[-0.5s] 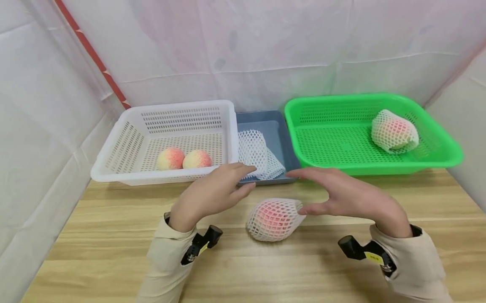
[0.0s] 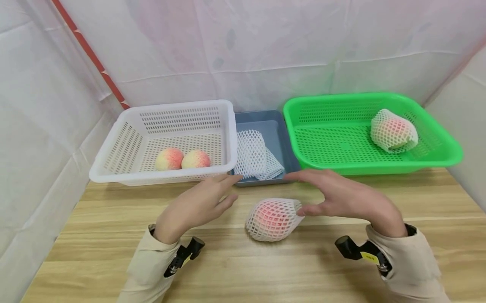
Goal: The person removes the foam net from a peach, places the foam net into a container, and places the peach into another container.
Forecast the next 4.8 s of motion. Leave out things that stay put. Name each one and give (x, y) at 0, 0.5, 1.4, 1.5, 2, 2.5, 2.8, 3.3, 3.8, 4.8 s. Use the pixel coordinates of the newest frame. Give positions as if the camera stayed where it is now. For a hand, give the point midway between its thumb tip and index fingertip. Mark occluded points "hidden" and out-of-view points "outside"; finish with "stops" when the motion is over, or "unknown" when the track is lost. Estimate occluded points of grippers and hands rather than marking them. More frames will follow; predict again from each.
pink and yellow peach: (271, 220) (271, 220) (271, 220) (271, 220) (269, 221) (267, 221) (282, 186) (291, 139) (280, 135) (261, 127)
white foam net: (273, 220) (273, 220) (273, 220) (273, 220) (267, 222) (265, 223) (279, 187) (289, 140) (279, 135) (267, 127)
left hand: (247, 188) (248, 190) (246, 194) (246, 195) (246, 197) (250, 196) (245, 174) (255, 140) (251, 129) (249, 128)
right hand: (297, 197) (298, 199) (292, 204) (292, 205) (275, 221) (273, 221) (284, 187) (295, 137) (287, 133) (280, 124)

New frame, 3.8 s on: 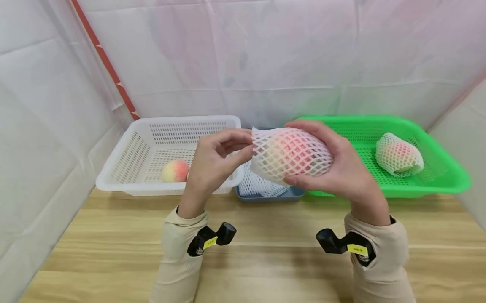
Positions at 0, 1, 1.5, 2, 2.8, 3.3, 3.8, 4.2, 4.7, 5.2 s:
pink and yellow peach: (292, 155) (272, 146) (263, 146) (254, 145) (250, 146) (246, 143) (241, 139) (234, 136) (212, 130) (203, 130)
white foam net: (290, 155) (278, 146) (273, 147) (268, 146) (267, 145) (264, 141) (266, 138) (266, 136) (281, 128) (267, 148)
left hand: (263, 147) (259, 146) (263, 148) (257, 146) (255, 145) (252, 140) (247, 134) (240, 129) (221, 121) (212, 120)
right hand: (297, 153) (291, 144) (288, 146) (292, 142) (291, 147) (295, 144) (300, 143) (302, 142) (313, 133) (287, 157)

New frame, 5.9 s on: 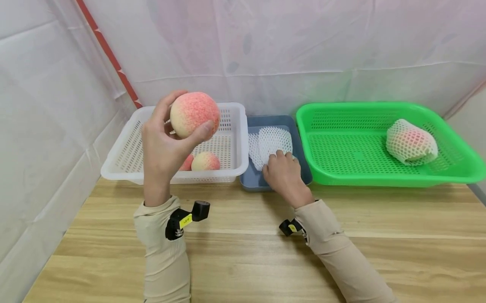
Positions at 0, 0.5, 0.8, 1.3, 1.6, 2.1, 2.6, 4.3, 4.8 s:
pink and yellow peach: (195, 116) (167, 139) (159, 140) (144, 153) (150, 156) (154, 159) (155, 163) stops
left hand: (204, 106) (177, 127) (167, 131) (150, 147) (156, 154) (160, 157) (160, 160) (317, 159) (316, 157)
right hand: (279, 167) (280, 167) (282, 164) (281, 152) (279, 153) (275, 156) (275, 156) unknown

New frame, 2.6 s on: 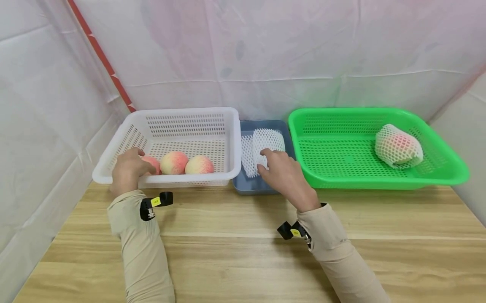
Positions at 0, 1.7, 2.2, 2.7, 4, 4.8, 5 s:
pink and yellow peach: (399, 146) hidden hidden (389, 160) (372, 116) (340, 133) (337, 134)
white foam net: (398, 146) hidden hidden (386, 159) (379, 115) (345, 133) (342, 134)
left hand: (152, 164) (309, 163) (307, 161) (307, 160) (309, 147) (274, 146) (266, 148)

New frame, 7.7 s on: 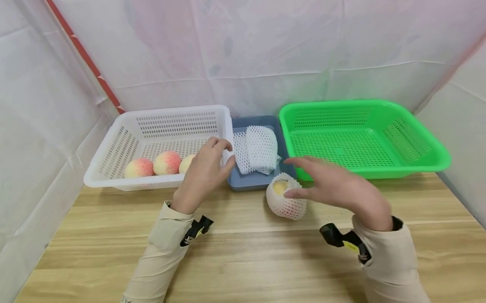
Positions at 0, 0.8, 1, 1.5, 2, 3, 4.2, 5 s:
pink and yellow peach: (286, 197) (284, 197) (284, 197) (284, 197) (284, 197) (284, 197) (275, 200) (274, 152)
white foam net: (286, 197) (284, 197) (284, 197) (284, 197) (284, 197) (284, 197) (274, 201) (279, 152)
left hand: (239, 155) (239, 156) (241, 155) (240, 156) (236, 155) (242, 166) (246, 176) (257, 178)
right hand: (292, 181) (317, 143) (316, 141) (312, 136) (311, 138) (299, 166) (278, 204) (290, 149)

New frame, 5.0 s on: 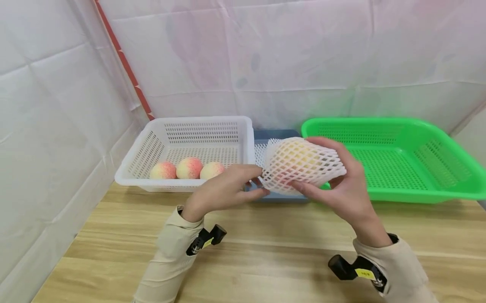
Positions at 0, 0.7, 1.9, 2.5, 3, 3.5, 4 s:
pink and yellow peach: (296, 165) (297, 159) (274, 163) (249, 155) (217, 143) (221, 144) (233, 156)
white foam net: (301, 166) (303, 159) (280, 167) (279, 163) (275, 179) (271, 179) (267, 178)
left hand: (276, 190) (274, 159) (280, 172) (255, 157) (224, 146) (229, 146) (241, 158)
right hand: (312, 164) (318, 154) (306, 160) (310, 164) (303, 175) (290, 192) (283, 194)

